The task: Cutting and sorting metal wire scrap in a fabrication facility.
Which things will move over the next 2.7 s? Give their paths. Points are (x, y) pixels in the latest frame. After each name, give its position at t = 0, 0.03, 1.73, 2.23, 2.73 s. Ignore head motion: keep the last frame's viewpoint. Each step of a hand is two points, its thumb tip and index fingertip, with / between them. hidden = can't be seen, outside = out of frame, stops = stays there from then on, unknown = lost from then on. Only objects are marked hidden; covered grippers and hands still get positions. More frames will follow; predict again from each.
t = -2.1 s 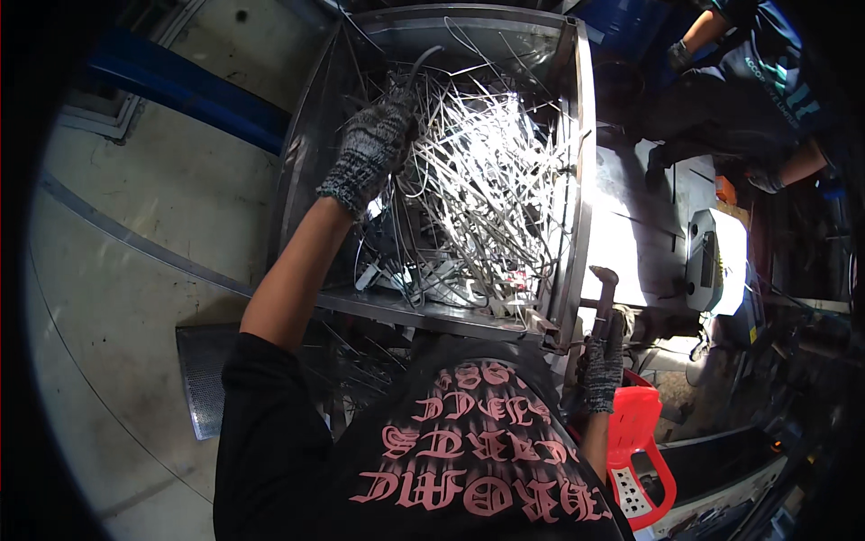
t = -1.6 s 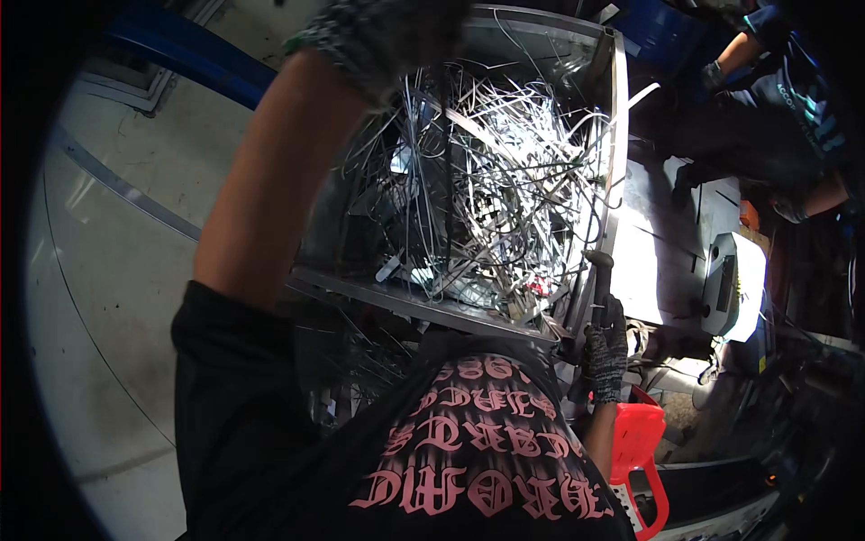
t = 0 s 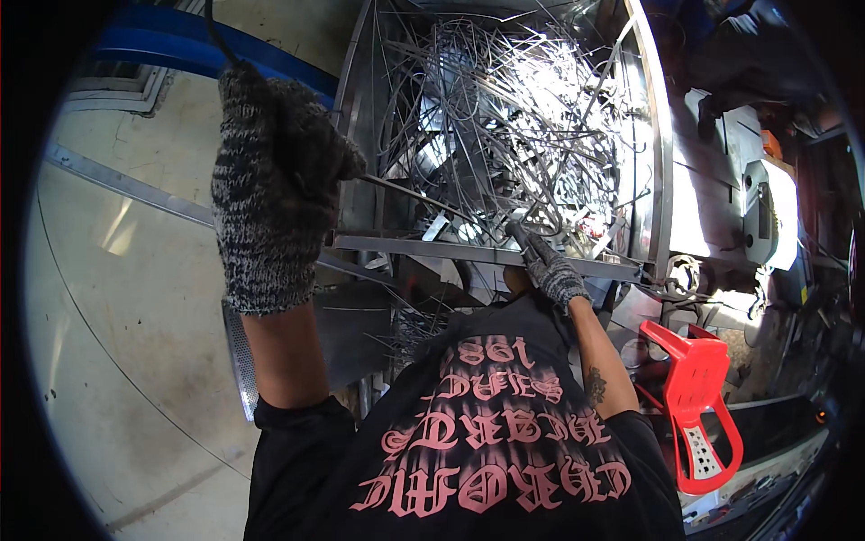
black cutting torch: (522, 239) (523, 241) (530, 210) (567, 204) (664, 248)
long bent metal strip: (365, 177) (365, 176) (432, 388) hidden hidden
left hand: (243, 80)/(286, 140) (243, 80)/(286, 138) (450, 444)/(449, 430) (482, 375)/(474, 379) (434, 275)/(436, 271)
right hand: (532, 259)/(534, 241) (532, 259)/(534, 241) (549, 230)/(541, 189) (594, 234)/(588, 197) (663, 283)/(681, 253)

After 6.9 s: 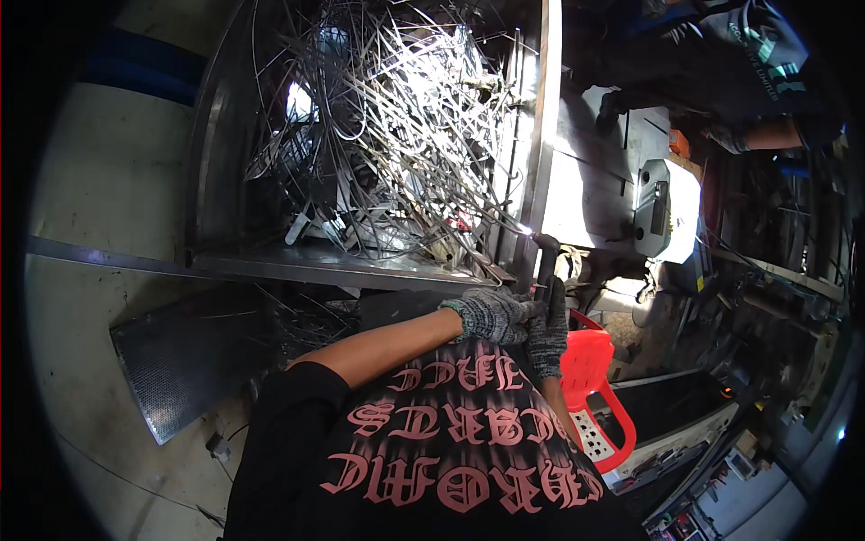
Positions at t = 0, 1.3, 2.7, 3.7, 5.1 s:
black cutting torch: (545, 270) (541, 276) (526, 264) (524, 266) (505, 269)
left hand: (523, 336)/(544, 307) (526, 337)/(536, 312) (512, 325)/(515, 301) (516, 326)/(522, 301) (500, 337)/(507, 305)
right hand: (536, 305)/(559, 280) (530, 314)/(550, 289) (524, 296)/(535, 266) (522, 302)/(535, 270) (509, 306)/(518, 274)

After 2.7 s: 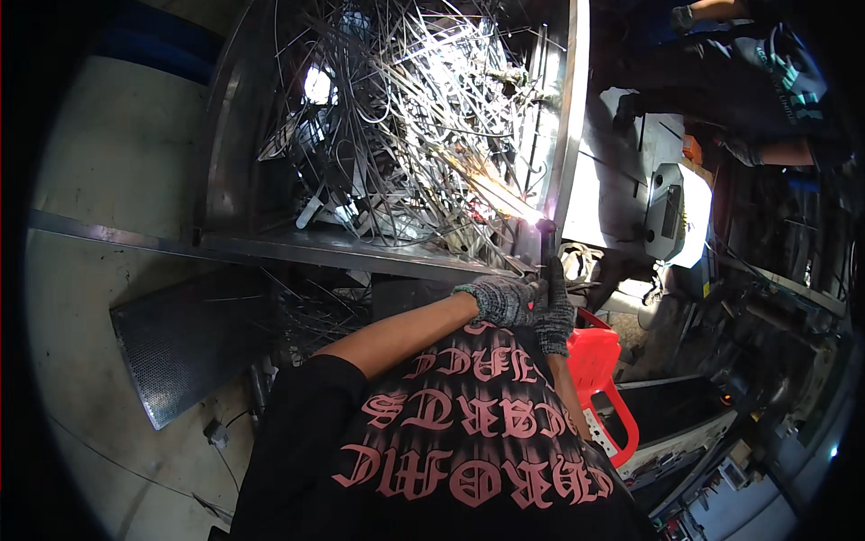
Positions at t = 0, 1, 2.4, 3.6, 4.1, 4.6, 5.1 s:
black cutting torch: (547, 257) (545, 259) (528, 261) (528, 261) (528, 263) (531, 269) (523, 280)
left hand: (533, 317)/(535, 294) (537, 319)/(542, 294) (522, 329)/(529, 297) (522, 332)/(526, 295) (520, 333)/(531, 295) (523, 334)/(532, 300) (521, 339)/(526, 314)
right hand: (544, 290)/(557, 260) (541, 295)/(556, 264) (530, 299)/(540, 267) (527, 299)/(540, 268) (528, 301)/(540, 271) (528, 305)/(541, 274) (526, 318)/(532, 282)

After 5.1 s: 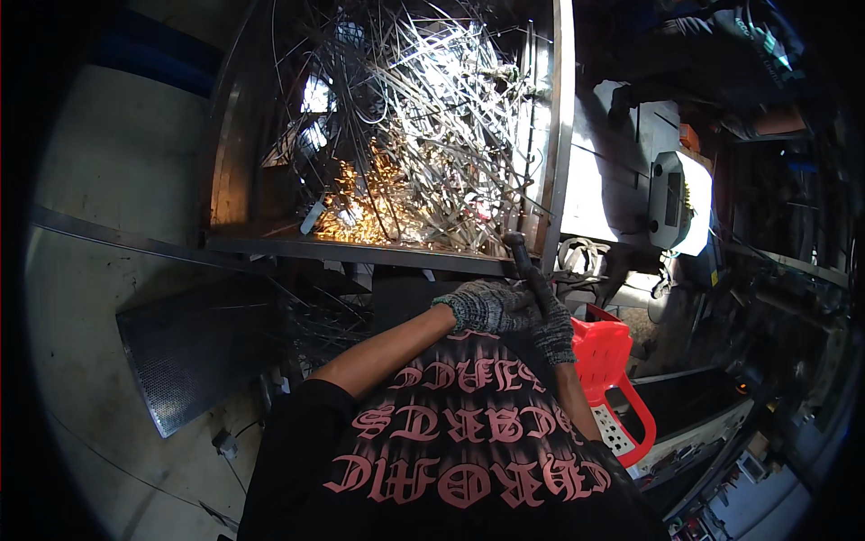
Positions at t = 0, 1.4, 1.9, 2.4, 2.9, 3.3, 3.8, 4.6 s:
black cutting torch: (527, 268) (577, 248) (579, 239) (591, 244) (605, 260) (542, 256) (435, 32) (424, 156)
left hand: (528, 326)/(532, 302) (466, 142)/(444, 111) (461, 164)/(459, 154) (464, 181)/(472, 158) (467, 192)/(463, 168) (407, 221)/(404, 215) (304, 159)/(307, 155) (377, 224)/(391, 220)
right hand: (533, 308)/(537, 271) (570, 281)/(599, 249) (571, 272)/(600, 244) (581, 275)/(607, 253) (592, 287)/(616, 266) (544, 295)/(569, 260) (426, 37)/(462, 36) (406, 152)/(437, 141)

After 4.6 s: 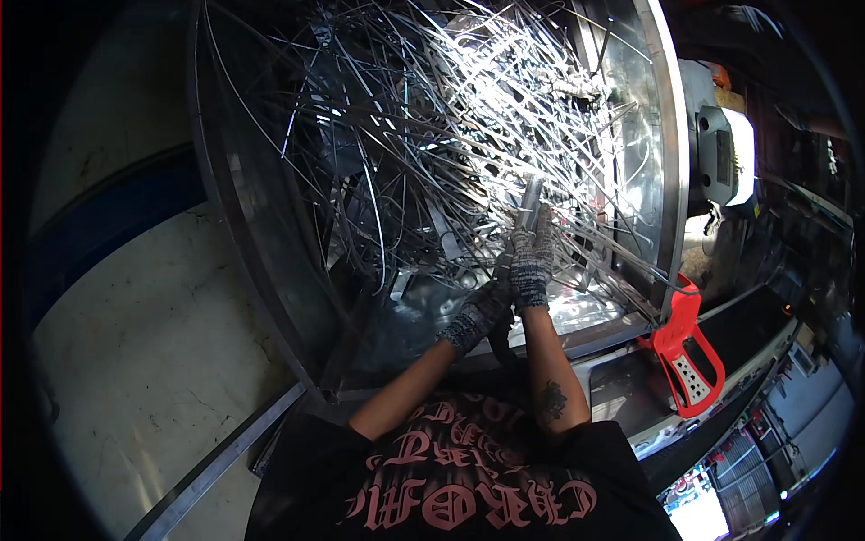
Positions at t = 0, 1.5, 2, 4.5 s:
left hand: (498, 302)/(507, 291) (505, 304)/(508, 295) (498, 305)/(505, 294) (504, 284)/(508, 286)

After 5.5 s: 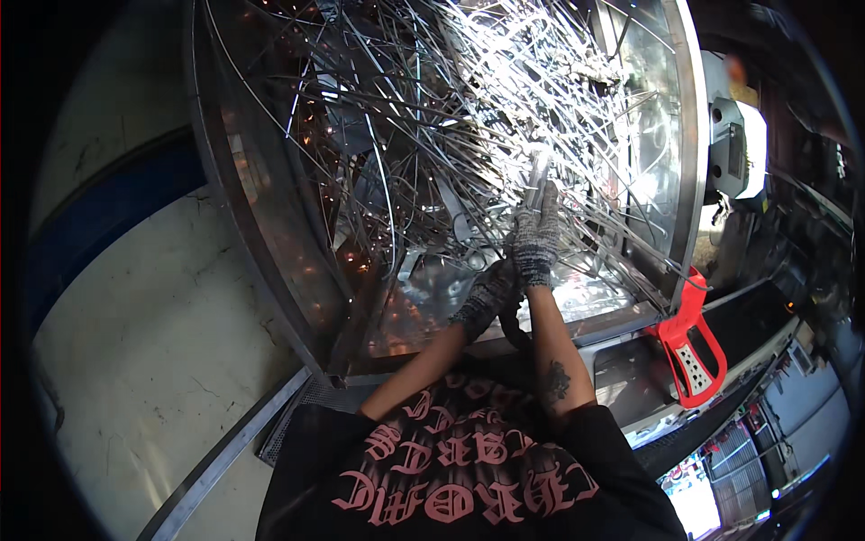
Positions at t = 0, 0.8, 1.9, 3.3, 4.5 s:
black cutting torch: (534, 192) (533, 178) (589, 190) (540, 305) (658, 318)
bundle of long metal strips: (422, 108) (422, 108) (400, 113) (341, 287) (306, 428)
left hand: (518, 276)/(521, 276) (465, 224)/(460, 209) (391, 117)/(383, 106) (329, 366)/(315, 357) (354, 437)/(315, 416)
right hand: (522, 209)/(550, 183) (514, 199)/(535, 166) (572, 220)/(602, 188) (556, 347)/(566, 298) (653, 348)/(683, 303)

